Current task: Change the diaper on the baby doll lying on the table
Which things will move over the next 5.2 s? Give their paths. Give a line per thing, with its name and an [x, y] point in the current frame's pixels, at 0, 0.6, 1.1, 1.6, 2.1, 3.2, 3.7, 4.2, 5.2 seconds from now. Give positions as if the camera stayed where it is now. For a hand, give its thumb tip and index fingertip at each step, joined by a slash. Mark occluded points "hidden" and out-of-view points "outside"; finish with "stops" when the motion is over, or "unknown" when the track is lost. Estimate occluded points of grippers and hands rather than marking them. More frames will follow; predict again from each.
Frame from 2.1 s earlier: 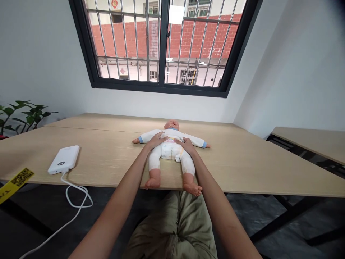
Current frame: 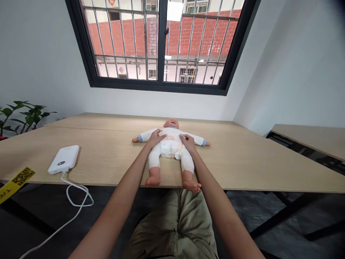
left hand: [167, 135]/[163, 134] [163, 135]/[160, 138] [162, 134]/[160, 133] [161, 136]/[158, 136] [160, 137]/[158, 137] [160, 137]/[158, 136] [163, 133]/[160, 134] unknown

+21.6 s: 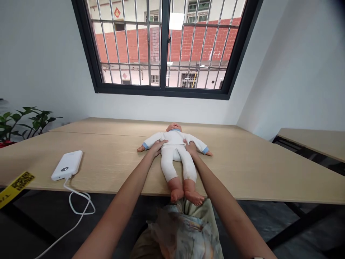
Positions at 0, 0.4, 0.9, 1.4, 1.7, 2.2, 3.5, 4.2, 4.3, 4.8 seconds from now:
left hand: [172, 139]/[171, 139] [165, 144]/[162, 144] [163, 150]/[162, 143] [166, 148]/[162, 146] [166, 147]/[161, 147] [166, 146]/[160, 148] [162, 147]/[160, 145] [166, 148]/[165, 146] [166, 149]/[165, 146] [164, 150]/[163, 147]
right hand: [183, 139]/[184, 142] [188, 146]/[191, 145] [187, 150]/[186, 145] [187, 148]/[186, 144] [188, 150]/[185, 145] [188, 150]/[188, 149] unknown

